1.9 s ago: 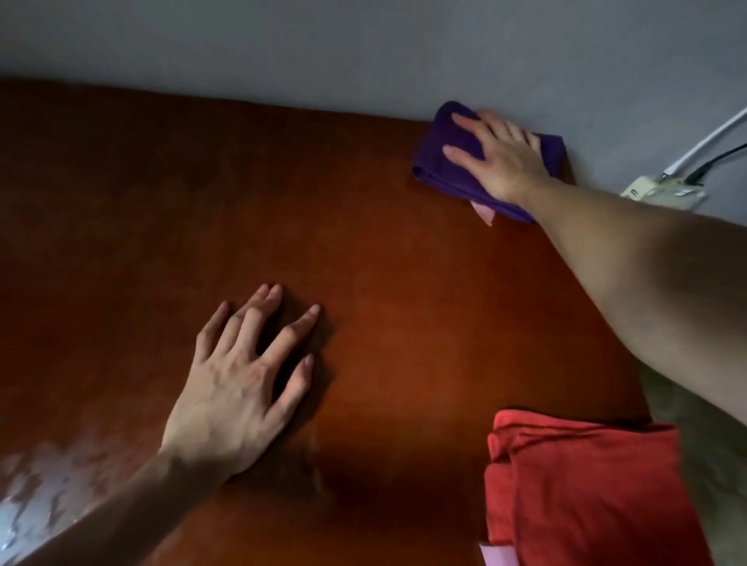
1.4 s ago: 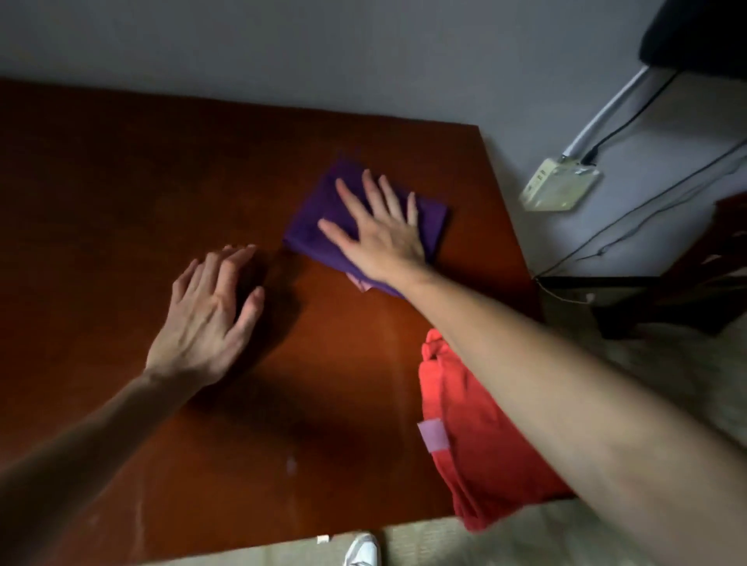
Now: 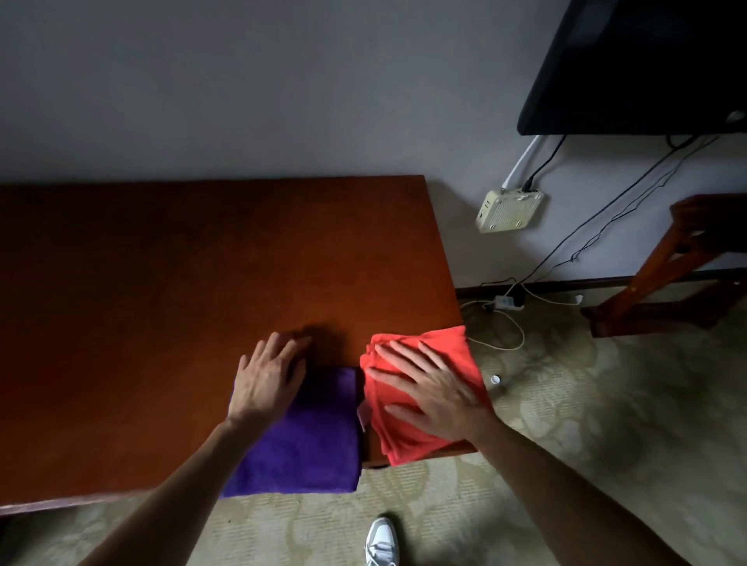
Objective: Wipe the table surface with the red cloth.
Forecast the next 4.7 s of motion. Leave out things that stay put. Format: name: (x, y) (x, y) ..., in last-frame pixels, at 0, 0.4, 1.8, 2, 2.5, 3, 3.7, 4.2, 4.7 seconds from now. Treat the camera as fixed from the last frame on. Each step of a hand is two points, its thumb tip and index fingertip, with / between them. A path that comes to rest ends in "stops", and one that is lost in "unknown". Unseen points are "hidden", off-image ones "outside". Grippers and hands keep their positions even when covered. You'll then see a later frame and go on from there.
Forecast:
red cloth: (425, 393) (410, 285) (339, 312) (335, 266) (329, 198) (297, 262) (270, 291) (252, 201) (235, 266)
left hand: (303, 363)/(306, 344) (283, 317)/(291, 297) (208, 329)/(210, 304) (208, 327)/(212, 301) (210, 327)/(212, 298) (200, 324)/(205, 305) (116, 354)/(133, 326) (119, 353)/(133, 323) (109, 349)/(123, 322)
right hand: (386, 403)/(370, 365) (381, 290)/(365, 263) (294, 321)/(284, 285) (294, 273)/(282, 245) (286, 199)/(281, 176) (242, 267)/(250, 234) (218, 309)/(198, 281) (194, 208)/(194, 185) (164, 274)/(173, 241)

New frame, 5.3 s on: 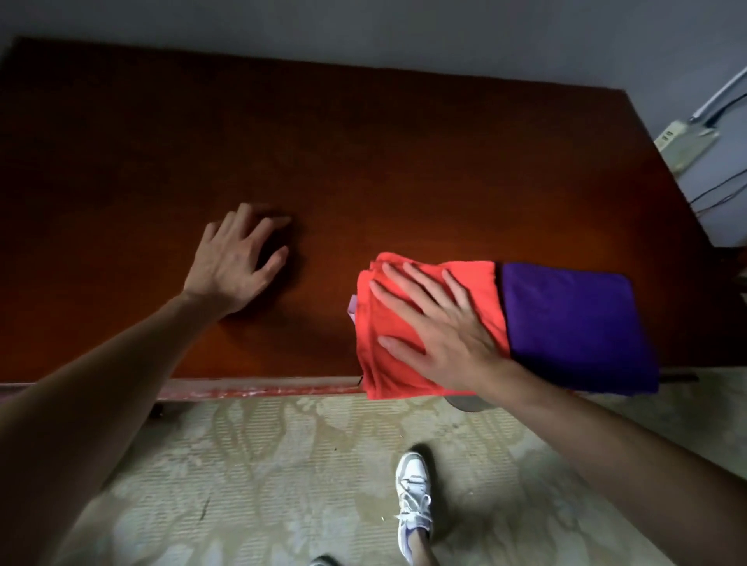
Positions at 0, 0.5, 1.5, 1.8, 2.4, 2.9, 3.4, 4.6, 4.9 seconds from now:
red cloth: (430, 327) (382, 173) (360, 195) (333, 318) (312, 200) (301, 82) (290, 126) (222, 173) (214, 101)
left hand: (285, 248)/(281, 223) (284, 253)/(286, 226) (274, 243)/(272, 217) (239, 243)/(239, 221) (183, 264)/(200, 236) (184, 261)/(201, 234) (184, 261)/(201, 232) (90, 248)/(109, 224) (95, 250)/(110, 223)
right hand: (384, 336)/(374, 282) (353, 183)/(330, 154) (315, 191)/(326, 154) (284, 319)/(290, 266) (282, 212)/(262, 178) (267, 82)/(259, 56) (246, 118)/(254, 85) (194, 191)/(172, 159) (185, 112)/(167, 85)

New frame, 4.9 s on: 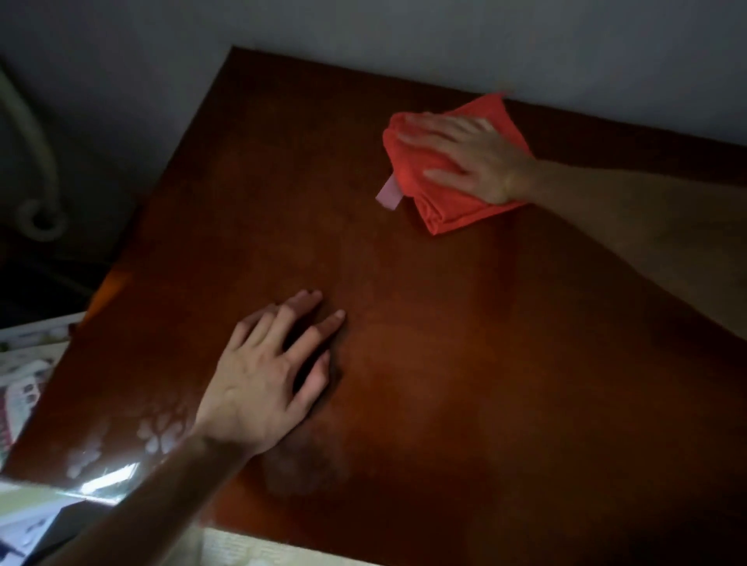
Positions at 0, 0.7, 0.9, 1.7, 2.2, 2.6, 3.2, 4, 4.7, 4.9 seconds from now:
red cloth: (458, 163) (446, 251) (396, 397) (366, 234) (368, 103) (358, 148) (240, 432) (294, 132) (232, 156) (188, 260)
left hand: (324, 356)/(334, 315) (323, 354)/(323, 320) (296, 343)/(296, 327) (217, 330)/(243, 290) (217, 325)/(241, 284) (218, 326)/(239, 282) (150, 321)/(165, 287) (152, 305)/(164, 267) (133, 296)/(126, 256) (52, 273)/(67, 272)
right hand: (422, 174)/(401, 134) (392, 230)/(413, 184) (338, 377)/(366, 309) (327, 244)/(313, 197) (326, 102)/(323, 65) (305, 136)/(325, 94) (174, 423)/(206, 346) (240, 127)/(246, 85) (172, 149)/(192, 108) (124, 250)/(149, 197)

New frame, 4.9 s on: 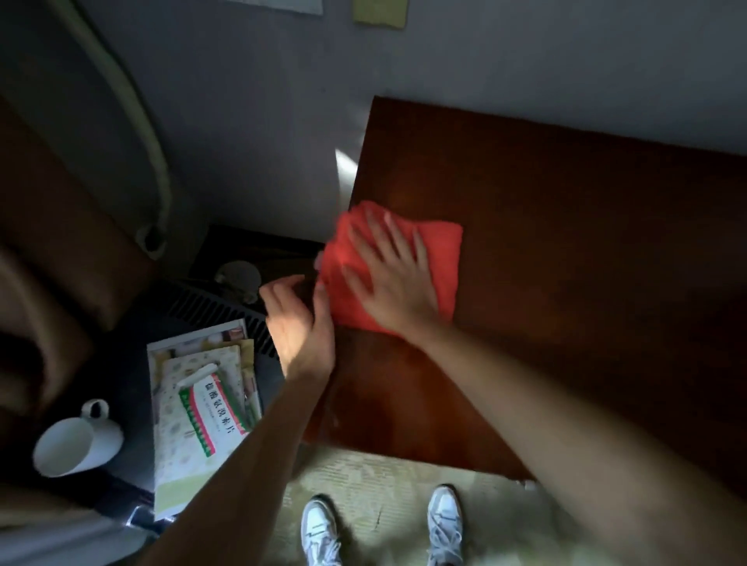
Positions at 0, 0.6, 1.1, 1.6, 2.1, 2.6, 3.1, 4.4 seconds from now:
red cloth: (391, 271) (376, 387) (379, 376) (381, 331) (377, 342) (369, 398) (401, 185) (459, 393)
left hand: (323, 284)/(308, 283) (371, 343)/(364, 290) (380, 336)/(382, 294) (331, 424)/(360, 370) (271, 364)/(290, 353) (304, 308)/(313, 301) (376, 262)/(367, 231) (392, 266)/(384, 250)
right hand: (349, 265)/(355, 223) (412, 361)/(455, 311) (419, 350)/(436, 321) (395, 399)/(422, 402) (340, 333)/(345, 289) (332, 403)/(318, 355) (376, 183)/(363, 158) (431, 384)/(418, 334)

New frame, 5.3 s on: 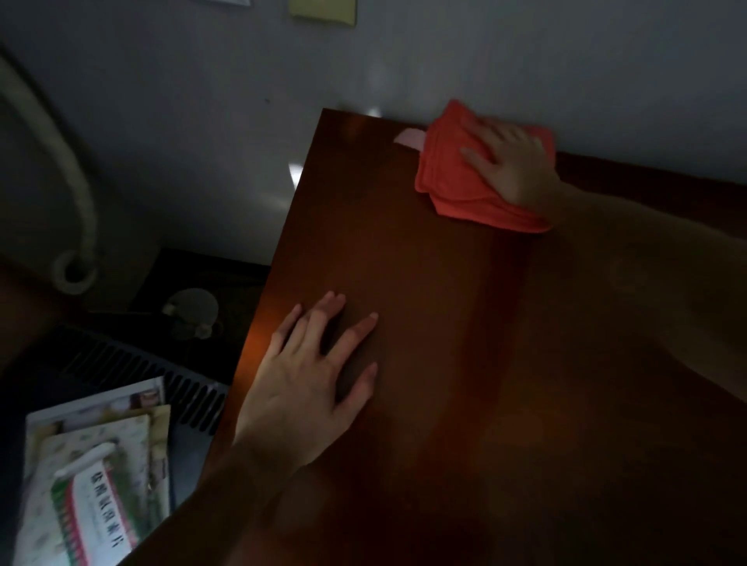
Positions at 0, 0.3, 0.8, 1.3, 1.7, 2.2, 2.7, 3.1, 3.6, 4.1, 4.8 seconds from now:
red cloth: (488, 170) (491, 237) outside (588, 351) (581, 212) (600, 240) outside (708, 433) (674, 242) (689, 255) outside
left hand: (373, 364)/(370, 314) (375, 368)/(370, 316) (391, 373)/(386, 329) (496, 397)/(482, 350) (503, 399)/(491, 348) (508, 404)/(495, 349) (526, 414)/(499, 366) (617, 451)/(582, 390) (617, 453)/(587, 390) (628, 457)/(600, 391) (733, 486)/(683, 432)
right hand: (458, 151)/(463, 125) (463, 219)/(476, 182) outside/(513, 502) (560, 345)/(533, 294) (556, 208)/(536, 172) (582, 220)/(591, 189) outside/(690, 509) (681, 439)/(653, 360) (650, 242)/(628, 196) (675, 238)/(683, 203) outside

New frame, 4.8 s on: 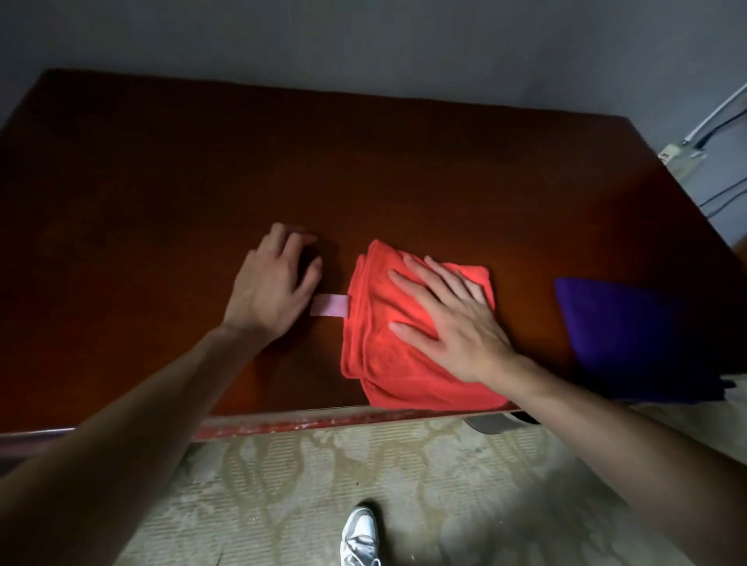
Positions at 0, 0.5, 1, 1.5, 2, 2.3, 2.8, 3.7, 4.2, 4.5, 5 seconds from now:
red cloth: (423, 330) (429, 216) (427, 130) (462, 202) (478, 312) (488, 251) (509, 155) (580, 218) (618, 230) (617, 185) (616, 141)
left hand: (317, 261)/(310, 245) (353, 271)/(337, 244) (357, 272)/(341, 242) (358, 275)/(342, 242) (362, 273)/(341, 240) (407, 250)/(390, 246) (494, 240)/(478, 222) (499, 244)/(479, 222) (602, 230)/(573, 221) (601, 236)/(577, 210) (600, 240)/(578, 210)
right hand: (395, 323)/(392, 271) (407, 216)/(391, 184) (403, 123)/(399, 103) (444, 185)/(460, 161) (460, 295)/(469, 254) (468, 239)/(461, 204) (495, 153)/(480, 129) (569, 201)/(566, 176) (603, 226)/(588, 194) (604, 181)/(585, 156) (603, 136)/(588, 116)

